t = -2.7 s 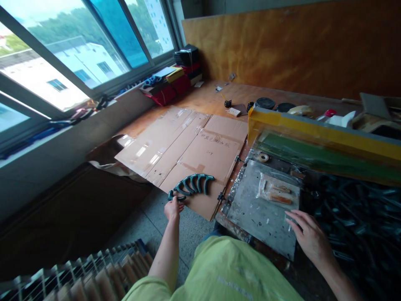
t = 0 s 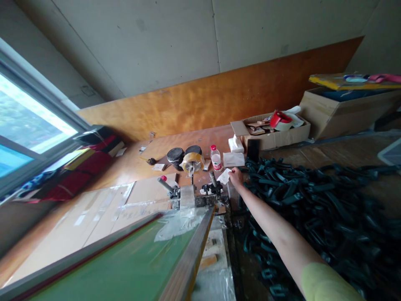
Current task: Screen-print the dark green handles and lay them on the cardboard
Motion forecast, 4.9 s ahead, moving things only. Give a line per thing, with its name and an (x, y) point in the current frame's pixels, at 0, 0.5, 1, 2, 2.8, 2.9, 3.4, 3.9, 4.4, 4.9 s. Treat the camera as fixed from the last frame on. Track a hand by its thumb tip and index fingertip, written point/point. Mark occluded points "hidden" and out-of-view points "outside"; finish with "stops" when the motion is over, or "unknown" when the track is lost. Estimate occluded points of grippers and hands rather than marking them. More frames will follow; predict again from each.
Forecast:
white tissue: (224, 176) (231, 260) outside outside outside (186, 297) outside outside (206, 288) (214, 268)
right hand: (231, 173)/(230, 173) (235, 251)/(241, 247) (220, 292)/(224, 256) outside/(198, 286) outside (178, 294)/(190, 289) outside outside/(190, 286) (197, 292)/(208, 280) (209, 272)/(217, 270)

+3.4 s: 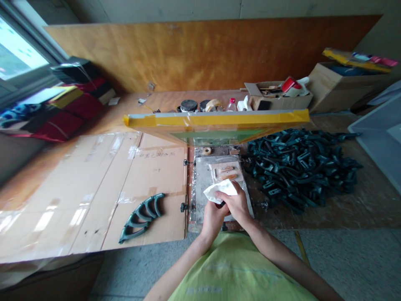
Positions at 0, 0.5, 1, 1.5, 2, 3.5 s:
white tissue: (220, 191) (232, 183) (243, 177) (245, 171) (235, 177) hidden
dark green handle: (220, 205) (221, 200) (223, 199) (231, 198) stops
left hand: (232, 202)/(227, 198) (232, 199)/(227, 199) (233, 199)/(228, 199) (240, 201)/(234, 197) (238, 199)/(233, 196) (240, 193)/(232, 196)
right hand: (216, 193)/(220, 188) (227, 183)/(229, 179) (239, 177)/(242, 176) (243, 172)/(246, 173) (236, 178)/(240, 182) unknown

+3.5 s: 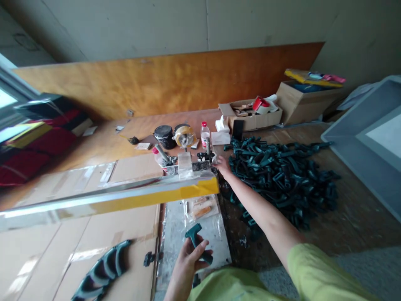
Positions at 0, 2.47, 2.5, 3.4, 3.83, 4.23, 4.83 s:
screen-printing frame with green mesh and yellow tape: (135, 194) (135, 194) (135, 194) (135, 194) (142, 220) (177, 238) (180, 234)
small wooden squeegee: (184, 164) (184, 164) (184, 164) (184, 164) (184, 164) (186, 179) (188, 206)

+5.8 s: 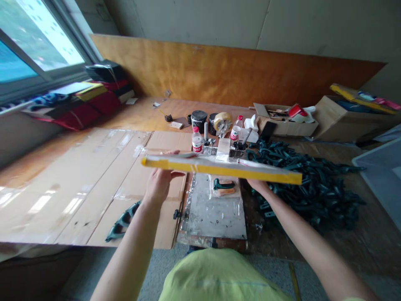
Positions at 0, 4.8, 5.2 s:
screen-printing frame with green mesh and yellow tape: (221, 166) (216, 184) (212, 201)
small wooden squeegee: (223, 149) (223, 149) (223, 165)
left hand: (168, 157)/(177, 157) (168, 168)/(179, 173) (185, 197)/(184, 191)
right hand: (244, 172)/(243, 173) (245, 171)/(244, 167) (223, 170)/(222, 168)

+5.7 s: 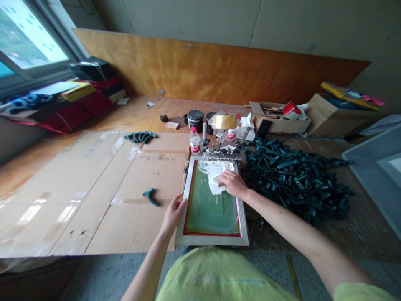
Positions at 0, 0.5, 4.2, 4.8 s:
screen-printing frame with green mesh and yellow tape: (213, 201) (214, 202) (214, 182) (212, 200)
small wooden squeegee: (221, 180) (221, 154) (224, 151) (222, 179)
left hand: (186, 199)/(185, 195) (179, 190)/(181, 186) (167, 170)/(179, 173) (186, 202)/(182, 195)
right hand: (226, 183)/(221, 185) (226, 157)/(225, 146) unknown

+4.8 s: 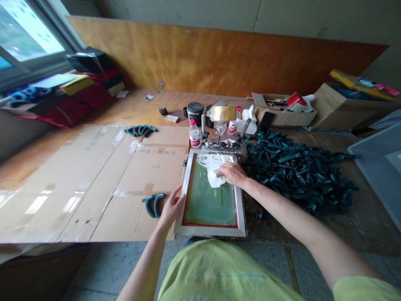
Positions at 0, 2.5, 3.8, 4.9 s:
screen-printing frame with green mesh and yellow tape: (211, 193) (213, 136) (211, 192) (221, 139)
right hand: (226, 173)/(222, 174) (230, 181)/(228, 175) unknown

